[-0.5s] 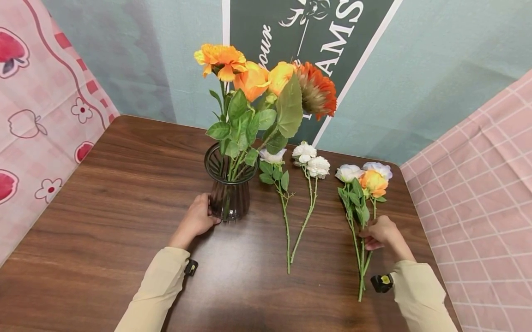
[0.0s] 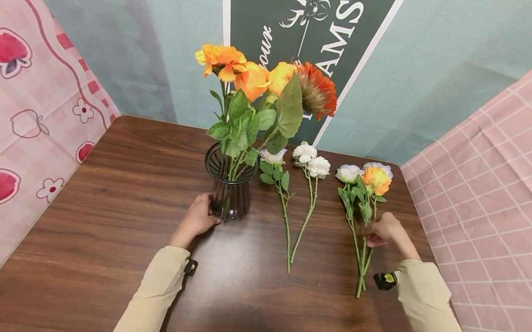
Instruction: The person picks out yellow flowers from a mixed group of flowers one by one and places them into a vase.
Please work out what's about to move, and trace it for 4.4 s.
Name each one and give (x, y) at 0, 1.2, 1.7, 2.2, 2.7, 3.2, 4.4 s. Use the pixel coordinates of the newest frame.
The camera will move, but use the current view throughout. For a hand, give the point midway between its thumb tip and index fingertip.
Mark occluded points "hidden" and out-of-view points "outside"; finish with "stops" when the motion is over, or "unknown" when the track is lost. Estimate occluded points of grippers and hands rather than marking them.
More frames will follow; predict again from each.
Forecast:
yellow-orange rose with leafy stem: (368, 209) (368, 207) (367, 206) (366, 206) (366, 204) (363, 202) (352, 202)
right hand: (373, 235) (372, 233) (371, 232) (370, 232) (367, 228) (364, 223) (346, 214)

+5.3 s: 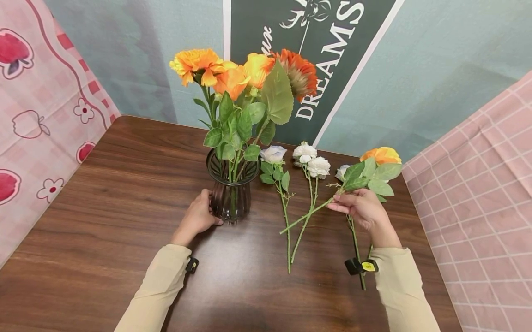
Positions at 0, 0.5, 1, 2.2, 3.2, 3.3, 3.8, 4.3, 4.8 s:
yellow-orange rose with leafy stem: (348, 187) (350, 176) (354, 164) (353, 121) (323, 112) (318, 113) (302, 118) (292, 120) (281, 122)
right hand: (343, 198) (346, 183) (349, 170) (343, 126) (311, 124) (308, 126) (291, 130) (281, 136) (269, 143)

